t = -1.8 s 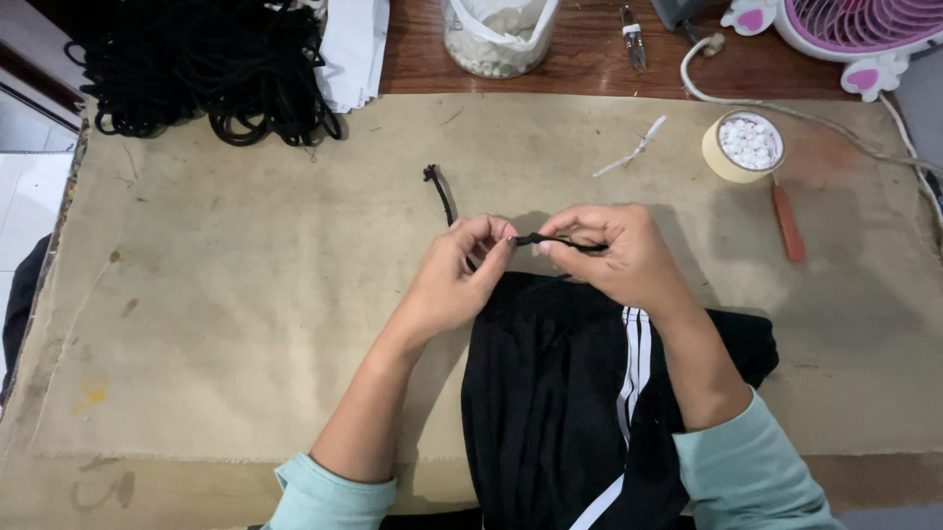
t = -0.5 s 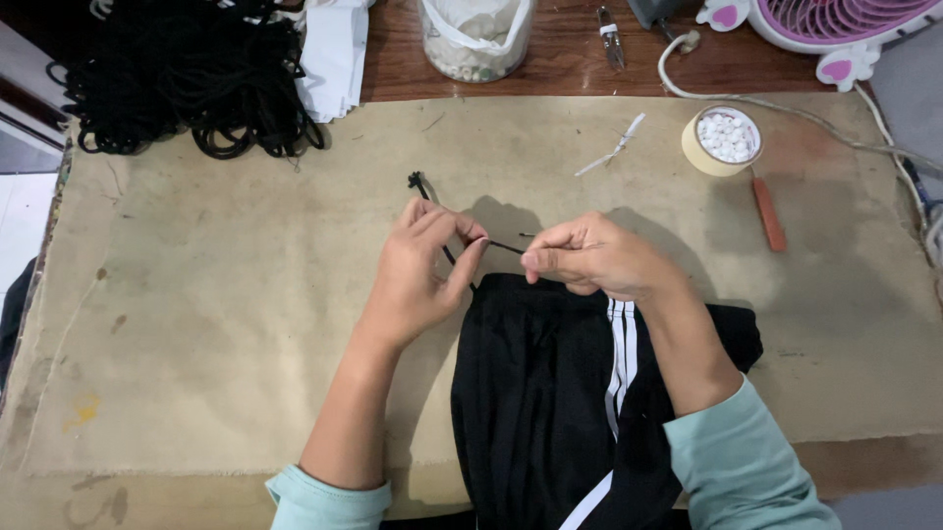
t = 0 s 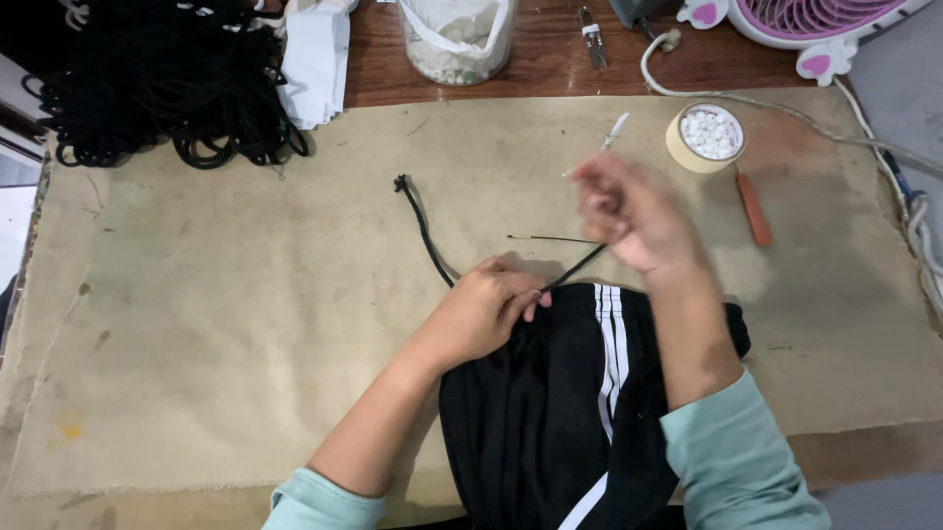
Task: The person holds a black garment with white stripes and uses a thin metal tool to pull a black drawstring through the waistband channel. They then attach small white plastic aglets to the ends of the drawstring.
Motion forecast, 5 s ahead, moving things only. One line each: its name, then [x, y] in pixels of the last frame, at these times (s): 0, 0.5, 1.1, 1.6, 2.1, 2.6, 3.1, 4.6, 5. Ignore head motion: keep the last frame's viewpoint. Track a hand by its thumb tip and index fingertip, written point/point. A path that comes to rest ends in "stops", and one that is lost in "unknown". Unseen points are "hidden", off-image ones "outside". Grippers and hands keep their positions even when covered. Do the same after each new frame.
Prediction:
black drawstring: [567, 272] [475, 247] [429, 245] [451, 249] [467, 263] [494, 261] [472, 255] [487, 264] [494, 268]
white plastic aglet: hidden hidden hidden hidden hidden [571, 183] [494, 238] hidden hidden
left hand: [539, 289]/[549, 301] [413, 238]/[444, 208] [394, 185]/[391, 195] [428, 200]/[435, 188] [475, 227]/[479, 214] [503, 241]/[492, 242] [503, 239]/[501, 226] [475, 252]/[485, 260] [483, 272]/[486, 265]
right hand: [601, 159]/[577, 173] [670, 150]/[670, 164] [705, 158]/[707, 155] [691, 161]/[688, 150] [690, 159]/[691, 158] [566, 196]/[584, 165] [487, 266]/[511, 170] [492, 243]/[494, 253] [487, 248]/[491, 262]

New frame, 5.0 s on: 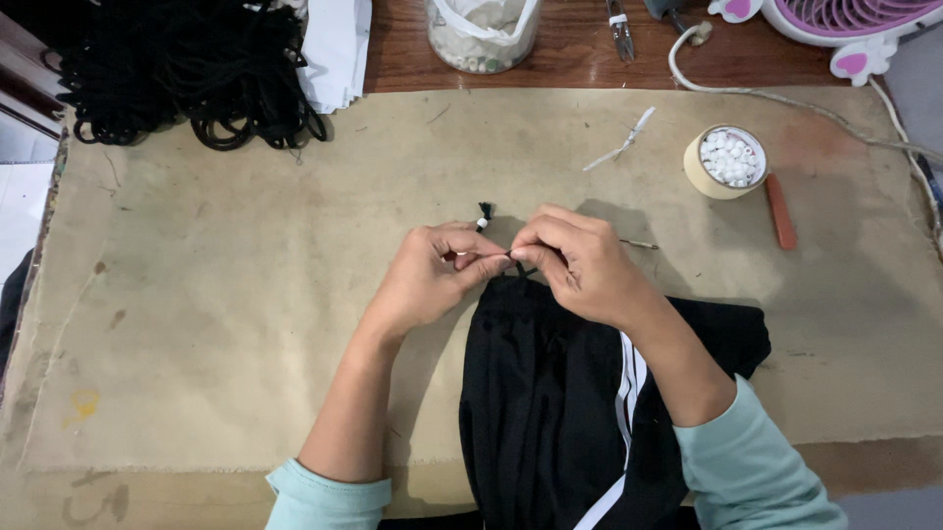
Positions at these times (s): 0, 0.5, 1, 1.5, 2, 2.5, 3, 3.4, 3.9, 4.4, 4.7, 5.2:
white plastic aglet: hidden hidden hidden hidden hidden hidden hidden hidden [483, 224] [492, 222] [505, 229] [505, 224]
left hand: [504, 267]/[507, 260] [517, 273]/[505, 256] [533, 286]/[516, 266] [543, 277]/[524, 262] [528, 249]/[509, 244] [521, 232]/[507, 242] [520, 244]/[513, 246] [498, 225]/[499, 252] [479, 244]/[509, 189] [491, 231]/[513, 196] [507, 233]/[505, 197] [507, 228]/[502, 209]
right hand: [511, 242]/[514, 257] [522, 235]/[528, 269] [518, 248]/[538, 283] [518, 256]/[546, 289] [519, 274]/[513, 228] [510, 244]/[512, 241] [526, 246]/[529, 257] [510, 239]/[509, 237] [535, 217]/[532, 215] [526, 219]/[527, 220] [527, 219]/[528, 221] [520, 228]/[521, 228]

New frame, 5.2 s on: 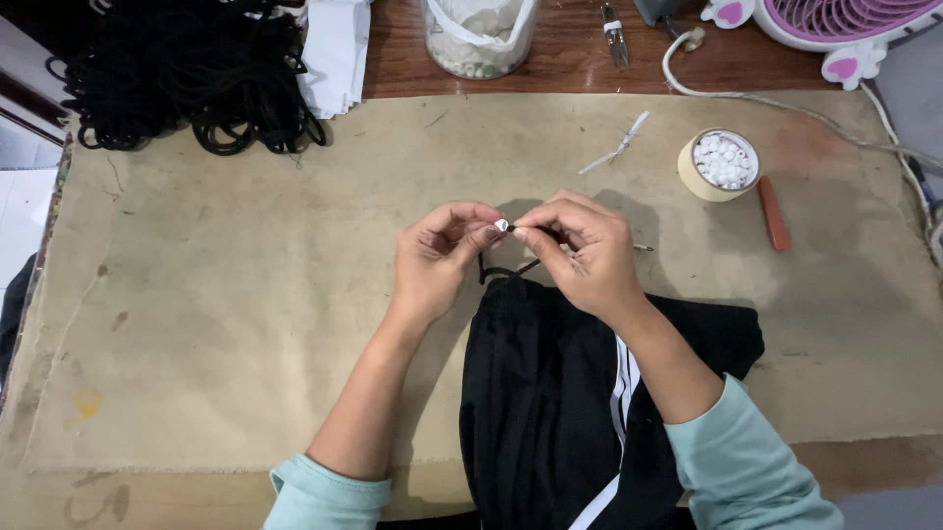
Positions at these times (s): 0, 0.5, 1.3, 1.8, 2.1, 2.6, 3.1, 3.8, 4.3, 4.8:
black drawstring: [522, 268] [513, 269] [506, 270] [509, 258] [496, 250] [499, 253] [501, 254] [490, 252] [480, 256] [479, 256]
thin metal threading tool: [641, 247] [641, 247] [641, 247] [641, 247] [561, 243] [505, 240] [511, 236] [494, 236] [488, 243] [490, 246]
white plastic aglet: [501, 225] [504, 223] [512, 222] [488, 214] [464, 204] [471, 210] [472, 213] [469, 211] [470, 223] [469, 228]
left hand: [502, 228]/[498, 210] [508, 230]/[498, 209] [514, 226]/[511, 211] [488, 214]/[489, 199] [461, 203]/[463, 190] [473, 207]/[473, 194] [477, 208]/[473, 196] [472, 209]/[475, 198] [468, 220]/[484, 218] [462, 228]/[483, 223]
right hand: [515, 228]/[516, 228] [516, 225]/[517, 227] [508, 233]/[523, 230] [506, 247]/[507, 228] [569, 244]/[569, 242] [513, 244]/[507, 241] [520, 243]/[513, 241] [505, 243]/[497, 246] [504, 253]/[496, 248] [505, 259]/[497, 250]

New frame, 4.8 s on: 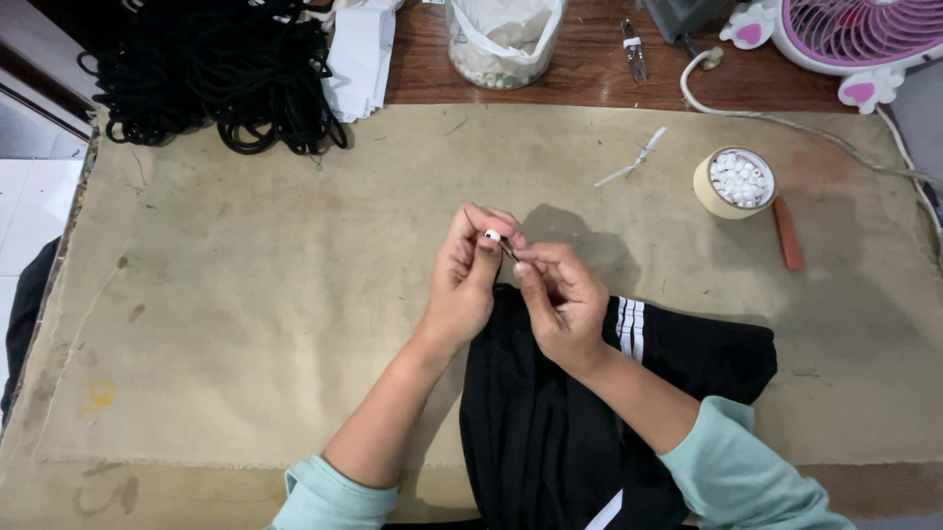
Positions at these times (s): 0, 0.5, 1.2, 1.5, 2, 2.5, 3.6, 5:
black drawstring: [501, 264] [534, 281] [529, 275] [537, 280] [535, 288] [538, 290] [556, 282] [530, 252]
white plastic aglet: [492, 236] [525, 252] [522, 245] [538, 249] [546, 248] [546, 254] [556, 253] [533, 237]
left hand: [487, 236]/[505, 231] [521, 257]/[541, 267] [519, 253]/[532, 255] [532, 255]/[545, 263] [555, 256]/[567, 227] [552, 252]/[565, 245] [560, 259]/[564, 268] [551, 243]/[559, 228]
right hand: [524, 268]/[516, 259] [526, 244]/[528, 259] [534, 252]/[533, 254] [549, 244]/[537, 250] [549, 249]/[540, 237] [540, 264]/[545, 251] [528, 270]/[559, 273] [539, 240]/[540, 237]

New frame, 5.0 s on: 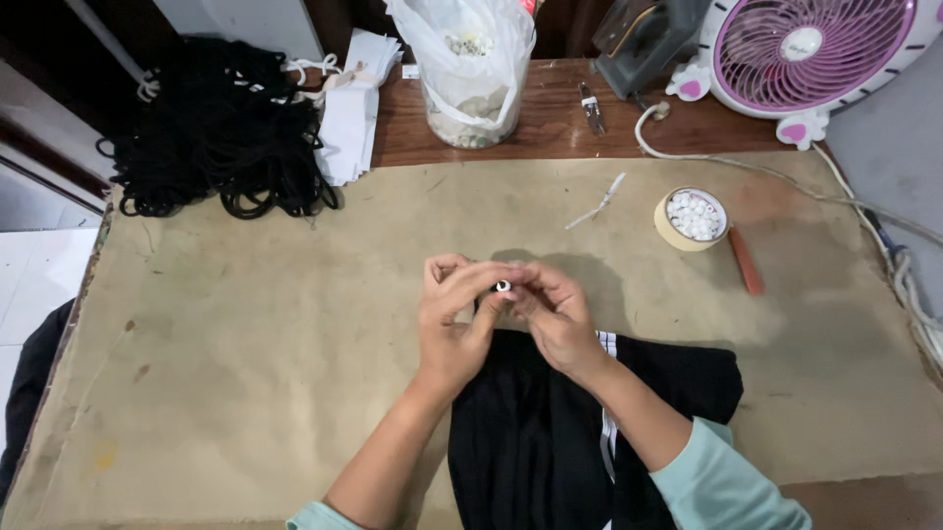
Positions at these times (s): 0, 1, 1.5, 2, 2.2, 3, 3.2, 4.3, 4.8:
black drawstring: [501, 299] [516, 312] [520, 318] [510, 314] [515, 316] [496, 296] [492, 290] [509, 297] [510, 293]
thin metal threading tool: hidden [598, 270] [569, 271] [582, 266] stops
white plastic aglet: [502, 286] [500, 290] [505, 302] [492, 297] [497, 300] [512, 296] [509, 295] [492, 338] [497, 330]
left hand: [515, 290]/[521, 276] [490, 288]/[491, 290] [494, 308]/[492, 306] [480, 298]/[480, 299] [485, 302]/[484, 301] [482, 292]/[484, 285] [489, 292]/[488, 290] [504, 304]/[513, 308] [503, 305]/[498, 283]
right hand: [510, 287]/[511, 284] [513, 276]/[503, 281] [513, 282]/[515, 300] [556, 268]/[544, 274] [549, 272]/[544, 273] [507, 304]/[508, 286] [502, 303]/[506, 285] [512, 316]/[505, 271] [518, 286]/[510, 274]

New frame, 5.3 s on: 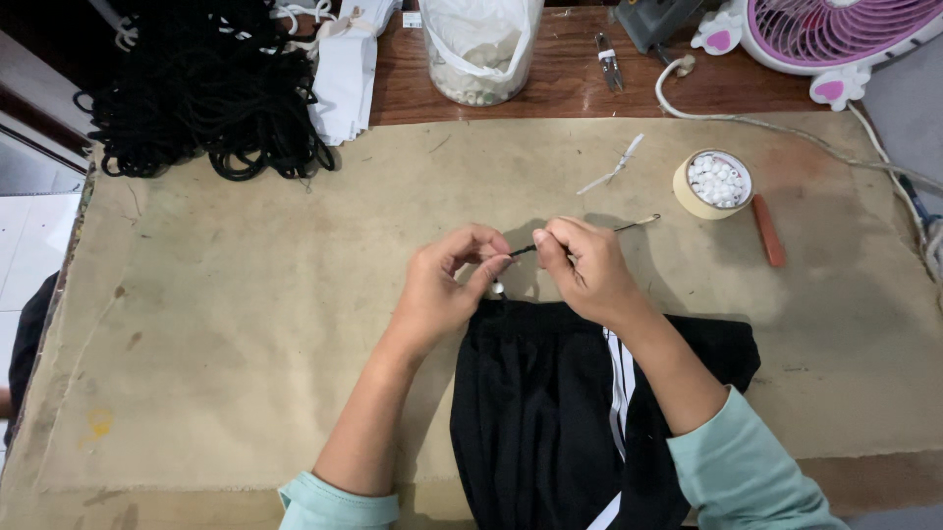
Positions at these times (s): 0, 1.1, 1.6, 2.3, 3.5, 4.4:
left hand: [505, 259]/[507, 249] [507, 247]/[511, 249] [509, 269]/[513, 269] [505, 242]/[510, 243] [520, 263]/[515, 254] [515, 253]/[520, 254]
right hand: [535, 233]/[543, 263] [520, 251]/[525, 270] [499, 256]/[511, 269] [521, 242]/[527, 252] [542, 238]/[533, 250] [544, 237]/[537, 251]

